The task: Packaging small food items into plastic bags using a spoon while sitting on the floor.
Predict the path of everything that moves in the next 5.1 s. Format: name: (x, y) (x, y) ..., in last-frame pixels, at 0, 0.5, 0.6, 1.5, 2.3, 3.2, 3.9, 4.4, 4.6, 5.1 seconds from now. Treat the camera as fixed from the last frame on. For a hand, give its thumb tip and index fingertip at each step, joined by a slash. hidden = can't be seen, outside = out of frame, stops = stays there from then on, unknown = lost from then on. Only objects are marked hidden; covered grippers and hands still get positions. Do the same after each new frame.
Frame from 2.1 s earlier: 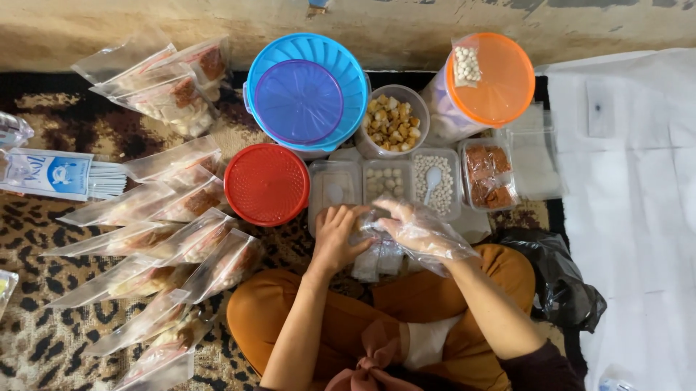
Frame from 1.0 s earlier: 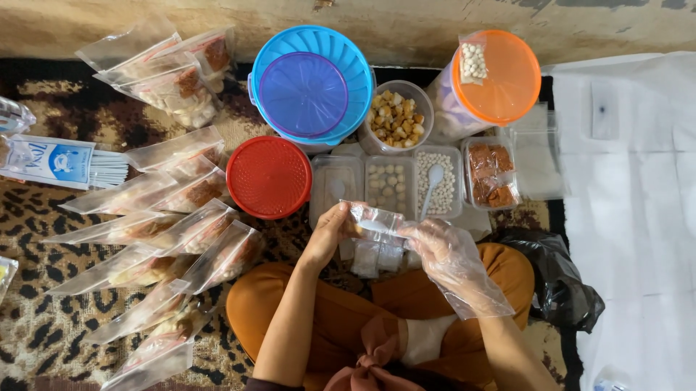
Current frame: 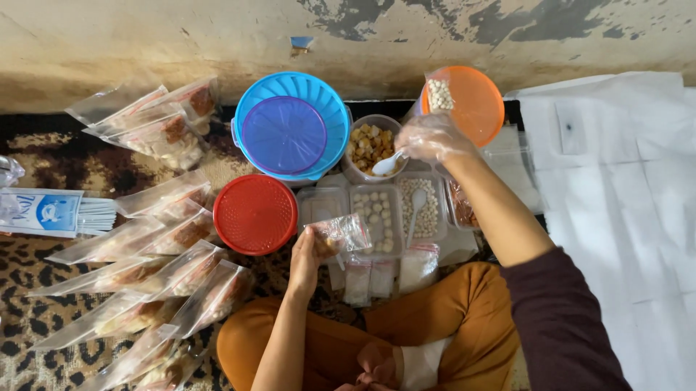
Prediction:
white plastic spoon: (389, 163) (376, 161) (376, 162) hidden hidden (389, 164) (379, 170) (375, 160) (397, 148) (377, 137)
right hand: (394, 149)/(397, 142) (386, 162)/(389, 171) (388, 160)/(391, 168) (368, 152)/(371, 158) (385, 110)/(378, 116) (402, 166)/(400, 166) (392, 167)/(390, 167) (390, 157)/(390, 154) (409, 148)/(407, 144) (389, 149)/(386, 141)

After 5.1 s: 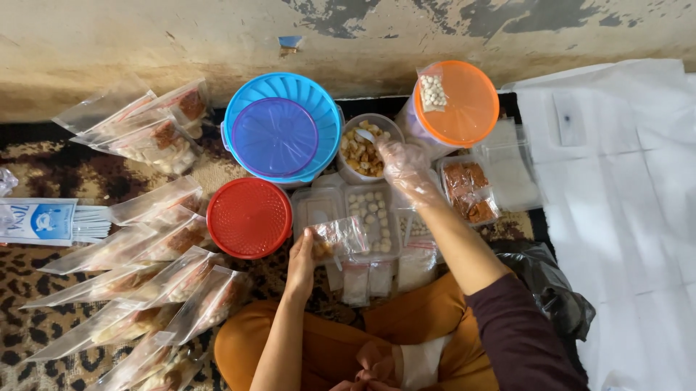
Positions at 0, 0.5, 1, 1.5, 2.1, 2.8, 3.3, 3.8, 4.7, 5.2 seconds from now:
small clear zip bag of snacks: (337, 238) (338, 238) (338, 238) (338, 237) (339, 240) (338, 240) (338, 240) (338, 241) (348, 260) (392, 313)
white plastic spoon: (370, 138) (386, 141) (382, 153) (375, 159) (373, 152) (376, 144) (370, 149) (368, 155) (388, 274) (414, 325)
left hand: (306, 230)/(321, 239) (308, 230)/(322, 238) (308, 230)/(323, 239) (308, 231)/(321, 238) (308, 231)/(322, 239) (307, 232)/(321, 241) (308, 232)/(322, 241) (308, 231)/(323, 241) (318, 251)/(331, 255) (383, 322)/(386, 303)
right hand: (382, 149)/(379, 142) (399, 151)/(398, 149) (393, 153)/(394, 159) (387, 168)/(386, 169) (377, 160)/(371, 158) (378, 158)/(374, 161) (379, 155)/(378, 159) (373, 161)/(368, 160) (412, 289)/(401, 280) (433, 334)/(435, 333)

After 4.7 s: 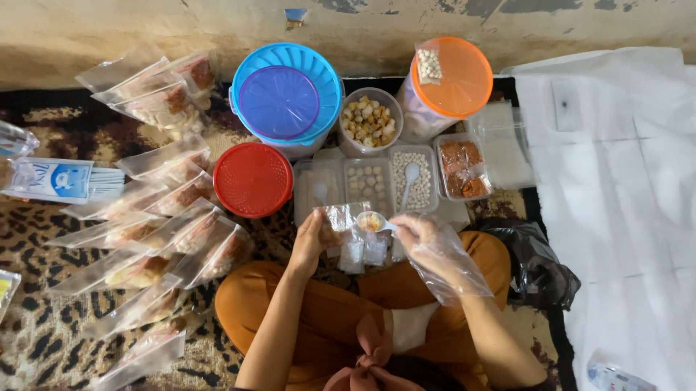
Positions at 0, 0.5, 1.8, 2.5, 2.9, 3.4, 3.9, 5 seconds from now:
small clear zip bag of snacks: (345, 220) (384, 268) (414, 289) (415, 290) (416, 292) (415, 288) (411, 291) (408, 295)
white plastic spoon: (380, 224) (403, 273) (431, 295) stops
left hand: (317, 210)/(330, 215) (375, 275)/(379, 259) (405, 302)/(400, 274) (403, 300)/(396, 272) (405, 301)/(403, 276) (403, 296)/(400, 287) (398, 289)/(396, 281) (393, 287)/(397, 274)
right hand: (401, 237)/(392, 230) (420, 281)/(422, 281) (456, 309)/(447, 302) (458, 309)/(449, 306) (456, 309)/(446, 305) (455, 307)/(444, 302) stops

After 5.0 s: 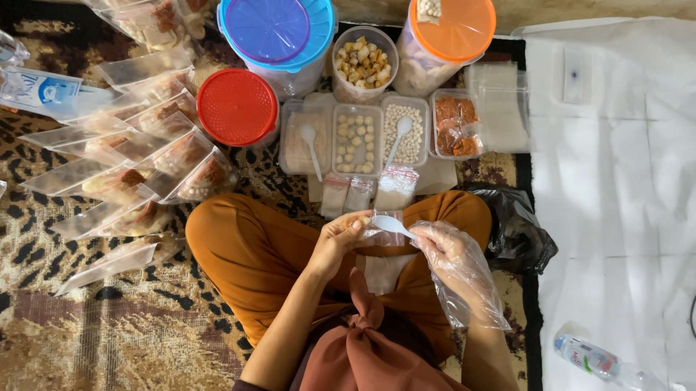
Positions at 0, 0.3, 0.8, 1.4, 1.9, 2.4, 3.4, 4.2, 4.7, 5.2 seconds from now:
small clear zip bag of snacks: (377, 230) (377, 229) (333, 187) (319, 136) (322, 133) (322, 129) (325, 133) (324, 134) stops
white plastic spoon: (397, 227) (392, 229) (421, 185) (369, 62) (366, 74) (358, 58) (351, 55) (361, 47) (352, 113) (347, 113)
left hand: (363, 220)/(370, 210) (368, 224)/(369, 214) (327, 182)/(325, 186) (305, 131)/(309, 138) (305, 127)/(306, 138) (305, 124)/(308, 132) (306, 129)/(310, 133) (296, 131)/(307, 136) (300, 127)/(311, 134) (309, 133)/(315, 140)
right hand: (416, 238)/(406, 233) (411, 239)/(401, 233) (434, 204)/(428, 193) (383, 81)/(376, 76) (374, 76)/(375, 67) (369, 68)/(362, 67) (362, 68)/(366, 69) (377, 65)/(367, 59) (373, 123)/(364, 120) (369, 124)/(363, 123)

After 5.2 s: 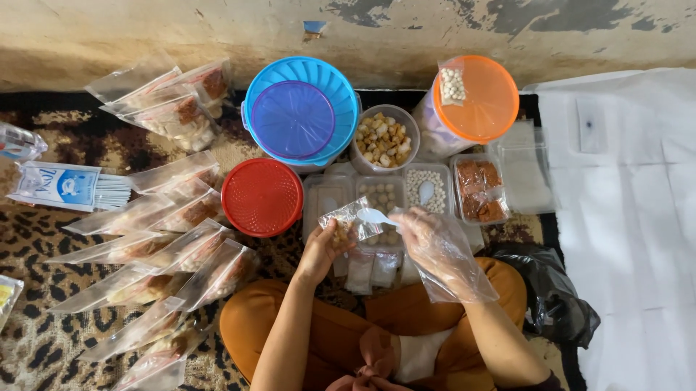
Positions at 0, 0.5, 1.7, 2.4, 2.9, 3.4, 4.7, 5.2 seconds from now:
small clear zip bag of snacks: (350, 224) (348, 225) (350, 225) (350, 225) (351, 224) (350, 223) (410, 329) (432, 368)
white plastic spoon: (380, 218) (379, 222) (367, 185) (370, 164) (374, 136) (387, 141) stops
round translucent purple lid: (293, 119) (293, 119) (386, 132) (387, 134) stops
left hand: (333, 220)/(339, 224) (346, 227)/(344, 227) (341, 222)/(339, 225) (341, 219)/(341, 222) (342, 219)/(341, 221) (343, 223)/(342, 218) (417, 344)/(416, 338) (423, 352)/(424, 350)
right hand: (402, 225)/(395, 223) (402, 223)/(393, 223) (376, 175)/(379, 168) (380, 167)/(384, 161) (378, 146)/(380, 118) (411, 184)/(419, 162) (411, 346)/(408, 335) (426, 374)/(432, 363)

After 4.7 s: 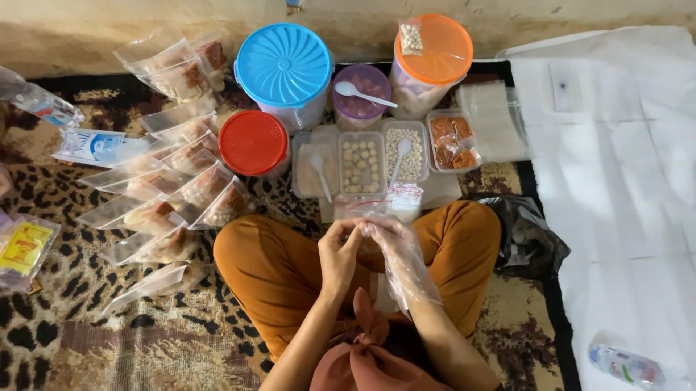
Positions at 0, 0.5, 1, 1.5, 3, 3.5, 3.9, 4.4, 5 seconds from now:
small clear zip bag of snacks: (362, 214) (381, 244) (384, 270) (385, 263) (373, 226) (367, 221) (372, 226) (371, 233) (373, 233)
left hand: (369, 226)/(369, 222) (376, 236)/(377, 235) (375, 248)/(380, 240) (381, 241)/(389, 235) (363, 211)/(369, 214) (353, 207)/(361, 208) (361, 210)/(372, 210) (363, 210)/(365, 207) (361, 213)/(363, 213)
right hand: (362, 226)/(362, 221) (371, 241)/(377, 234) (380, 252)/(388, 247) (375, 240)/(378, 234) (386, 207)/(390, 205) (407, 197)/(403, 194) (373, 205)/(376, 202) (374, 203)/(378, 204) (388, 193)/(383, 207)

